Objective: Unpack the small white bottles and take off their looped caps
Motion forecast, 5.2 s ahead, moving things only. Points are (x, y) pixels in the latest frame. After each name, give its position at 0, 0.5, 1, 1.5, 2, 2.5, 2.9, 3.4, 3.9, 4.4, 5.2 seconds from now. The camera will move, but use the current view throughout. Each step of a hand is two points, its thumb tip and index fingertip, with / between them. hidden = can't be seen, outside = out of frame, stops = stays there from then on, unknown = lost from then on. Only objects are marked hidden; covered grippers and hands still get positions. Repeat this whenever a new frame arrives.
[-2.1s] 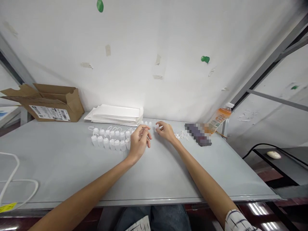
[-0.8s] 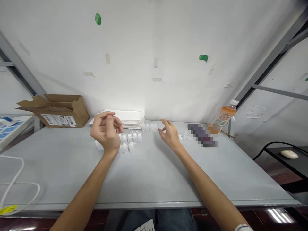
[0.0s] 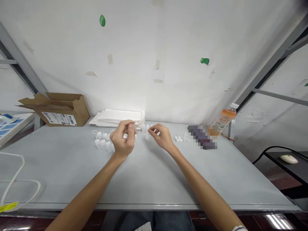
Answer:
small translucent white bottle: (147, 135) (162, 142) (160, 142) (156, 144) (155, 145) (155, 144) (154, 142) (155, 142) (154, 140) (156, 142) (158, 143)
white looped cap: (147, 130) (162, 139) (161, 140) (157, 142) (156, 143) (157, 142) (157, 140) (158, 140) (157, 138) (160, 140) (162, 141)
left hand: (132, 125)/(135, 124) (157, 145)/(162, 141) (156, 144)/(159, 139) (153, 144)/(157, 142) (155, 144)/(155, 147) (155, 142)/(155, 147) (156, 140)/(155, 146) (156, 139)/(157, 140) (155, 138)/(156, 136) (159, 142)/(156, 139) (160, 139)/(159, 142)
right hand: (149, 131)/(148, 132) (162, 136)/(160, 139) (161, 136)/(160, 140) (159, 140)/(157, 141) (160, 145)/(155, 144) (158, 142)/(155, 142) (157, 139)/(155, 141) (163, 137)/(159, 138) (160, 143)/(158, 147) (158, 135)/(163, 143) (158, 136)/(162, 144)

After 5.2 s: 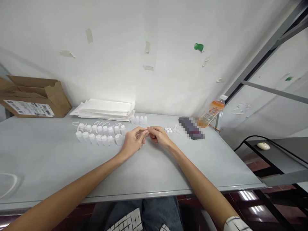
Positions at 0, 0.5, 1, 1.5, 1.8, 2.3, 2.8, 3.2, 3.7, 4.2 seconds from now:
white looped cap: (148, 132) (149, 132) (151, 132) (149, 131) (149, 131) (148, 131) (150, 130) (165, 119) (167, 128) (168, 133)
left hand: (148, 131)/(148, 133) (148, 130)/(149, 136) (148, 131)/(148, 137) (148, 132)/(147, 135) (149, 132)/(147, 133) (145, 127)/(143, 138) stops
right hand: (147, 127)/(151, 135) (147, 130)/(153, 137) (149, 127)/(158, 136) (148, 127)/(153, 135) (148, 126)/(155, 136) (148, 128)/(152, 134) (149, 131)/(149, 130) (163, 119)/(164, 120) (168, 129)/(167, 129) (169, 137)/(171, 137)

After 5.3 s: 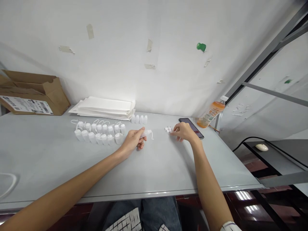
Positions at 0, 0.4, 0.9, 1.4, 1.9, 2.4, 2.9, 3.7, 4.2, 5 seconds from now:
small translucent white bottle: (147, 133) (148, 132) (148, 134) (149, 133) (150, 134) (151, 135) stops
thin white tear-off seal ring: (152, 134) (152, 134) (151, 134) (153, 135) (153, 134) (155, 134) (156, 130) (173, 119) (178, 123) (180, 126)
left hand: (145, 128)/(145, 139) (148, 128)/(143, 138) (149, 130)/(144, 138) (150, 131)/(145, 138) (152, 132)/(147, 138) (153, 134)/(147, 140) (153, 132)/(147, 140) (153, 135)/(149, 141) stops
right hand: (172, 135)/(174, 134) (167, 120)/(167, 126) (149, 131)/(148, 134) (151, 134)/(150, 134) (152, 134)/(156, 138) (155, 133)/(157, 138) (157, 130)/(158, 135) (173, 119)/(172, 123) (180, 123)/(178, 124) (183, 122)/(181, 123)

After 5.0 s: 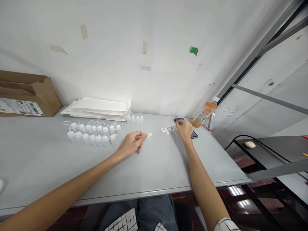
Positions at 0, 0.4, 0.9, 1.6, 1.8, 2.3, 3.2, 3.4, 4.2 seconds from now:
small translucent white bottle: (149, 135) (146, 133) (146, 130) (148, 121) (147, 121) (145, 121) stops
small translucent white bottle: (113, 141) (113, 141) (113, 141) (113, 141) (113, 141) (113, 141) (113, 141) (113, 141) (142, 132)
white looped cap: (112, 137) (112, 137) (112, 137) (112, 137) (112, 137) (112, 137) (112, 137) (112, 137) (143, 128)
left hand: (148, 135)/(144, 142) (145, 131)/(143, 140) (143, 130)/(143, 137) (142, 139)/(145, 140) (143, 140)/(146, 142) (144, 141)/(146, 143) (101, 108)/(108, 108) (98, 108)/(105, 108) (138, 132)/(142, 130)
right hand: (178, 122)/(176, 123) (147, 127)/(147, 132) (147, 130)/(147, 129) (148, 124)/(147, 120) (146, 124)/(145, 120) (144, 124)/(144, 121) (132, 124)/(135, 117) (114, 136)/(116, 129) (143, 127)/(144, 130)

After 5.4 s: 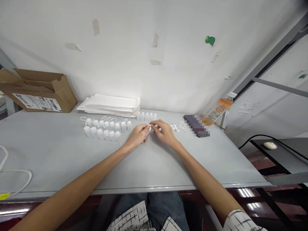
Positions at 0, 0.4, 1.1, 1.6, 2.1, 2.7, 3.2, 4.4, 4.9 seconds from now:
left hand: (151, 126)/(150, 133) (150, 125)/(148, 133) (151, 126)/(153, 129) (151, 127)/(152, 124) (153, 129)/(153, 126) (151, 127)/(155, 127) (155, 135)/(152, 133) (156, 132)/(152, 135) (158, 133)/(152, 136)
right hand: (153, 126)/(149, 126) (155, 128)/(149, 127) (154, 126)/(150, 123) (153, 123)/(154, 133) (153, 124)/(157, 129) (152, 124)/(159, 135) (150, 125)/(157, 134) (153, 124)/(161, 133) (155, 121)/(162, 130)

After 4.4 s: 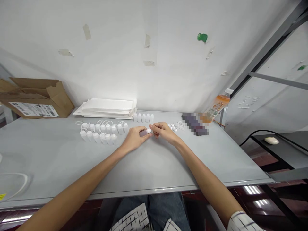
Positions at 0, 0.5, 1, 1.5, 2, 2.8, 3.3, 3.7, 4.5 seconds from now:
small translucent white bottle: (143, 133) (144, 131) (151, 127) (149, 128) (150, 131) (148, 127) stops
white looped cap: (149, 131) (150, 129) (157, 124) (155, 126) (155, 127) (153, 126) (152, 124) (154, 125) (165, 117)
left hand: (152, 133)/(150, 136) (154, 134)/(149, 137) (154, 133)/(152, 139) (151, 133)/(150, 126) (156, 134)/(152, 138) (147, 124)/(144, 134) (145, 120)/(142, 133) (147, 121)/(145, 135) (144, 119)/(144, 133)
right hand: (149, 125)/(157, 134) (151, 122)/(159, 131) (156, 118)/(165, 127) (154, 121)/(163, 129) (153, 122)/(162, 131) (151, 123)/(156, 130) (152, 126)/(150, 123) (153, 121)/(154, 124) (164, 118)/(163, 116)

